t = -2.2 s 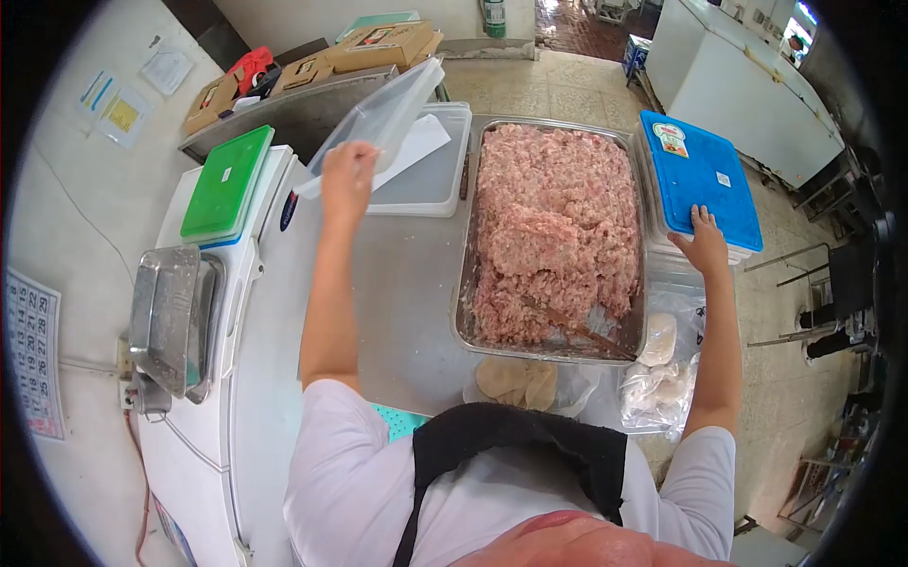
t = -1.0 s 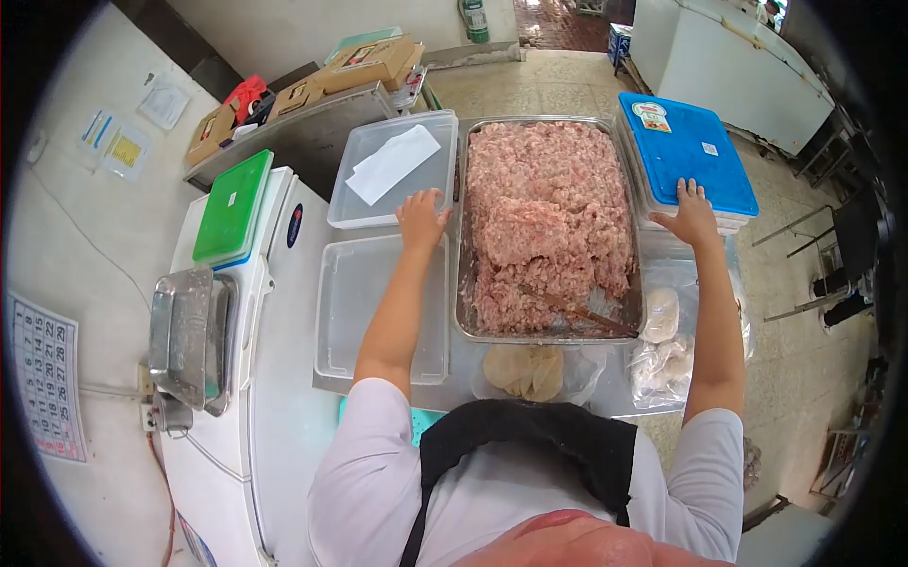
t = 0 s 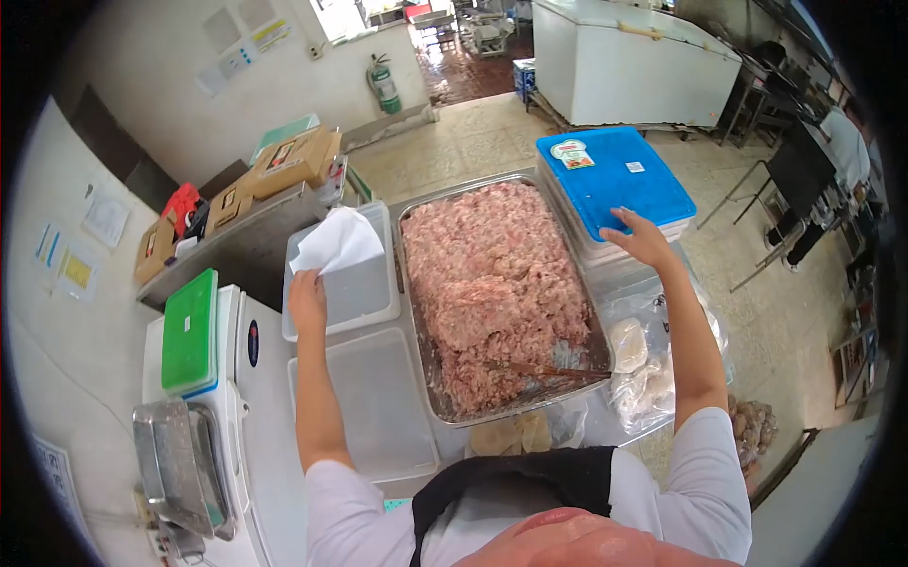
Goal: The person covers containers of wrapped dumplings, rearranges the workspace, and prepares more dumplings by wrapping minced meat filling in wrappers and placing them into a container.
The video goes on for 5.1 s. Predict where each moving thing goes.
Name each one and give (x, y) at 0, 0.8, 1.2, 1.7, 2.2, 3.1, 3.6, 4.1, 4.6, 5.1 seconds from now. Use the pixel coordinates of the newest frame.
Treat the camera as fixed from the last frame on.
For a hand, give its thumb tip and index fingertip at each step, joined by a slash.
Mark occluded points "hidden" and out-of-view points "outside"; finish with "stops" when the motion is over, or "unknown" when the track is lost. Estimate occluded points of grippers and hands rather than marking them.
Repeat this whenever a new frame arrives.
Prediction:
white paper sheet: (338, 242) (625, 392) (620, 463) (721, 403) (677, 375) hidden hidden hidden hidden hidden
left hand: (320, 281)/(319, 274) (555, 406)/(567, 389) (552, 402)/(561, 386) (551, 418)/(569, 391) (482, 421)/(486, 406) (516, 451)/(517, 433) (519, 453)/(517, 435) (518, 453)/(516, 436) (519, 449)/(517, 436) (515, 445)/(504, 430)
right hand: (602, 239)/(617, 210) (675, 357)/(669, 265) (579, 474)/(583, 415) (671, 371)/(686, 344) (657, 367)/(660, 352) (659, 347)/(656, 338) (658, 317)/(664, 299) (665, 335)/(667, 326) (666, 346)/(665, 340) (604, 430)/(604, 418)

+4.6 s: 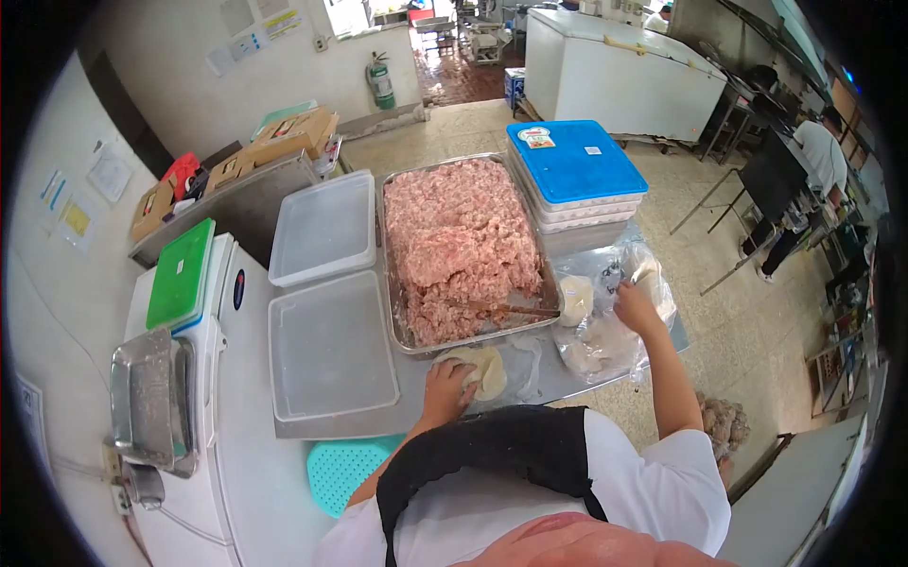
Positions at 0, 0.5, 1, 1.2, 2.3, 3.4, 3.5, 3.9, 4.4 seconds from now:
clear plastic container: (324, 227) (324, 227) (324, 227) (324, 227) (324, 227) (309, 216) (313, 216) (302, 215) (301, 217)
left hand: (474, 382)/(473, 367) (470, 377)/(461, 361) (437, 382)/(428, 368) (459, 378)/(457, 373) (403, 401)/(393, 378) (325, 213)/(326, 205) (334, 223)/(334, 217) (311, 215)/(309, 212) (308, 220)/(306, 217)
right hand: (616, 299)/(616, 295) (550, 349)/(551, 341) (507, 371)/(501, 361) (498, 372)/(491, 358) (509, 346)/(512, 340) (547, 285)/(549, 285) (544, 289)/(546, 288) (544, 289)/(546, 289) (490, 276)/(485, 261)

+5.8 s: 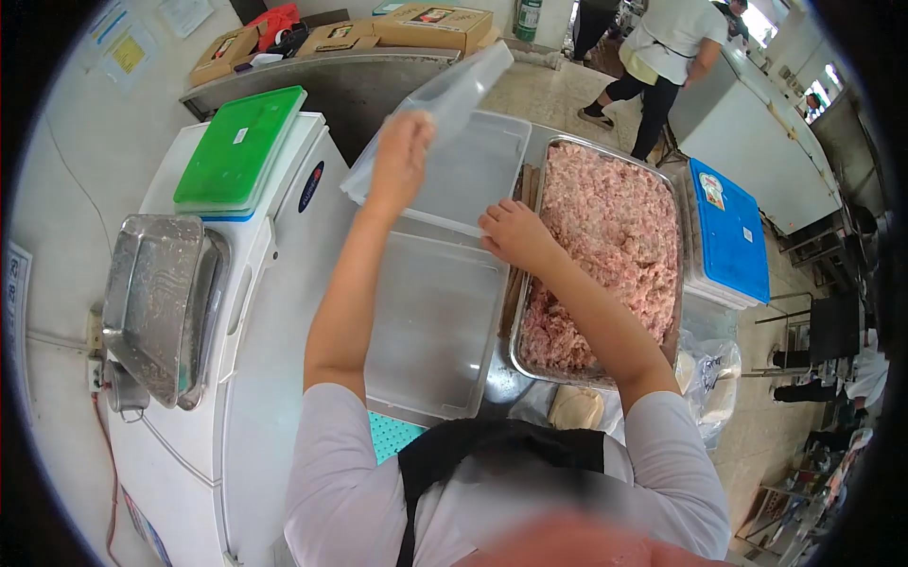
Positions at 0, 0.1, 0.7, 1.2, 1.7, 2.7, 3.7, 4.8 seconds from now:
clear plastic container: (430, 120) (422, 109) (449, 165) stops
turquoise plastic stool: (390, 434) (390, 434) (390, 434) (390, 434) (390, 434) (390, 434) (388, 441) (415, 444)
left hand: (430, 131)/(430, 126) (433, 125)/(434, 116) (494, 246)/(495, 239) (482, 256)/(488, 226) (469, 464)/(451, 444) (481, 510)/(473, 495) (391, 488)/(392, 460) (420, 487)/(405, 481)
right hand: (487, 239)/(485, 225) (492, 233)/(490, 218) (664, 384)/(670, 378) (621, 445)/(627, 437) (625, 458)/(629, 439) stops

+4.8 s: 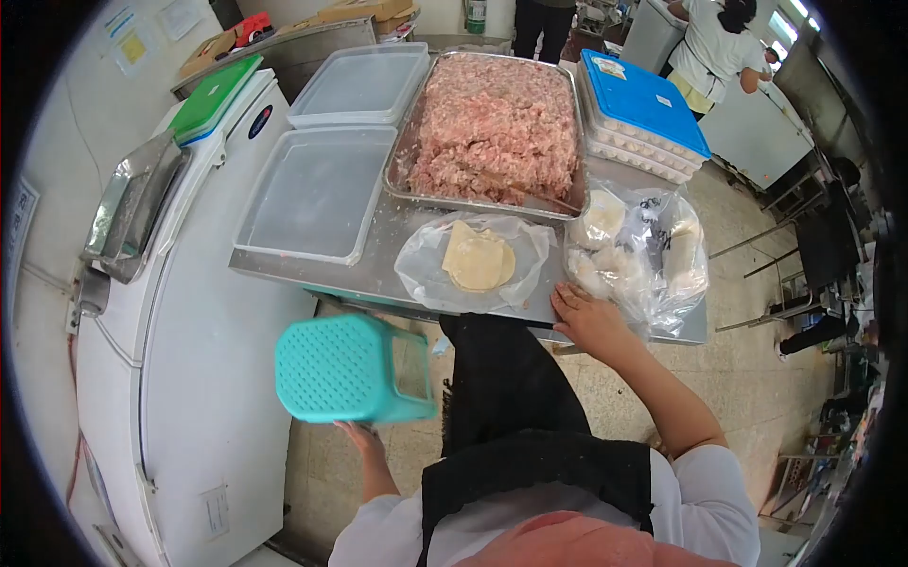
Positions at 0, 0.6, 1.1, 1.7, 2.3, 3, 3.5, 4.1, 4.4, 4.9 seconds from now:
turquoise plastic stool: (345, 370) (410, 402) (397, 386) hidden hidden hidden hidden hidden hidden hidden
flat filling spatula: (536, 194) (536, 194) (536, 194) (536, 194) (536, 194) (518, 188) (518, 187) (515, 185) (512, 185) (524, 178)
single round dumpling wrapper: hidden hidden hidden hidden hidden (462, 241) (478, 244) (472, 241) (475, 235) (464, 194)
left hand: (347, 418)/(336, 417) (371, 376)/(373, 373) (402, 378)/(401, 369) (371, 330)/(380, 336) (377, 332)/(404, 347) (426, 269)/(433, 257) (477, 255)/(480, 237) (474, 251)/(470, 239) (471, 239)/(468, 229) (467, 194)/(473, 190)
right hand: (559, 328)/(557, 295) (559, 328)/(558, 296) (559, 322)/(559, 292) (534, 285)/(545, 291) (545, 296)/(549, 299) (525, 188)/(525, 173) (520, 193)/(522, 179) (522, 190)/(525, 173) (523, 191)/(526, 177) (538, 182)/(535, 174)

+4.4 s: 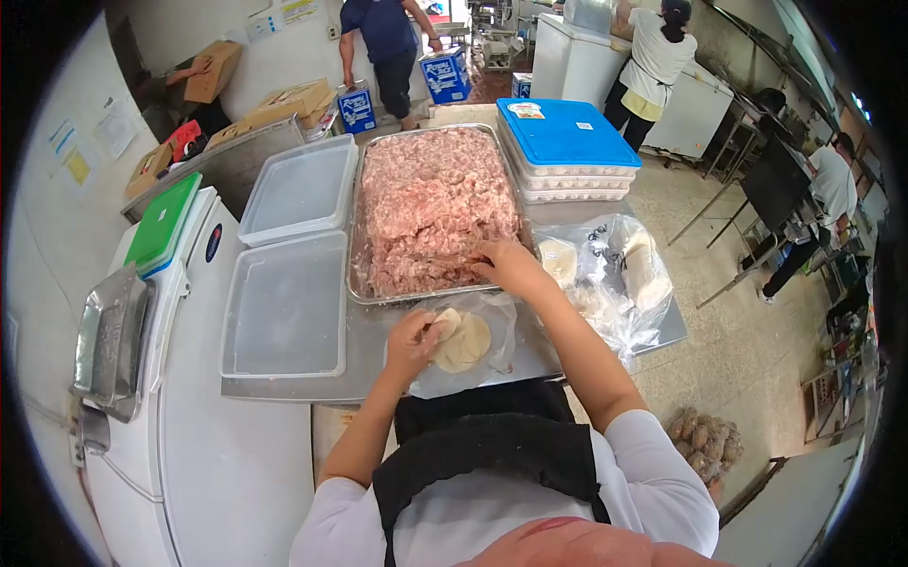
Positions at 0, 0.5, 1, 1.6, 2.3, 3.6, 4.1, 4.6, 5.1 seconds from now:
flat filling spatula: (465, 259) (475, 250) (451, 180) (457, 211) (448, 170) (500, 270) (483, 212) (494, 194) (432, 181)
single round dumpling wrapper: (445, 323) (425, 290) (427, 321) (424, 320) (429, 318) (429, 321) (425, 317) (419, 311) (429, 320)
left hand: (442, 327)/(437, 318) (428, 289)/(432, 282) (430, 327)/(432, 317) (429, 329)/(427, 317) (430, 329)/(429, 318) (434, 327)/(432, 317) (430, 323)/(428, 314) (420, 321)/(419, 309) (438, 329)/(436, 317)
right hand: (477, 268)/(476, 253) (489, 255)/(483, 248) (454, 172)/(472, 171) (449, 223)/(454, 219) (450, 167)/(461, 170) (480, 257)/(491, 249) (483, 203)/(493, 202) (477, 188)/(500, 176) (431, 183)/(438, 185)

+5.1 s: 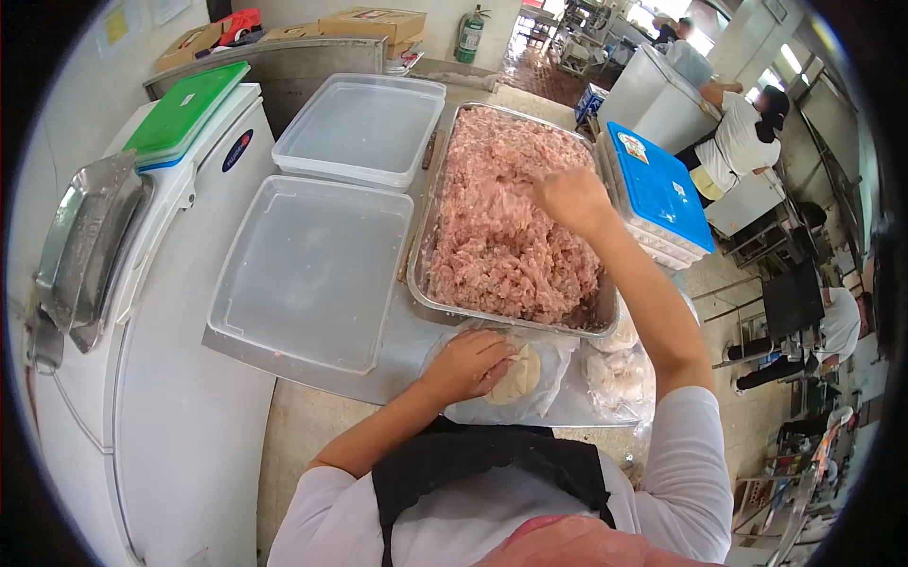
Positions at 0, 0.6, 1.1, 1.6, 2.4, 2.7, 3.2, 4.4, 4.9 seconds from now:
flat filling spatula: (528, 181) (557, 192) (589, 212) (594, 282) (613, 281) (603, 237) (599, 299) (598, 209) (579, 220)
right hand: (547, 195)/(551, 198) (583, 192)/(587, 194) (612, 209)/(619, 214) (614, 277)/(620, 277) (640, 275)/(644, 276) (627, 241)/(628, 243) (619, 305)/(630, 310) (613, 211)/(634, 217) (597, 214)/(618, 216)

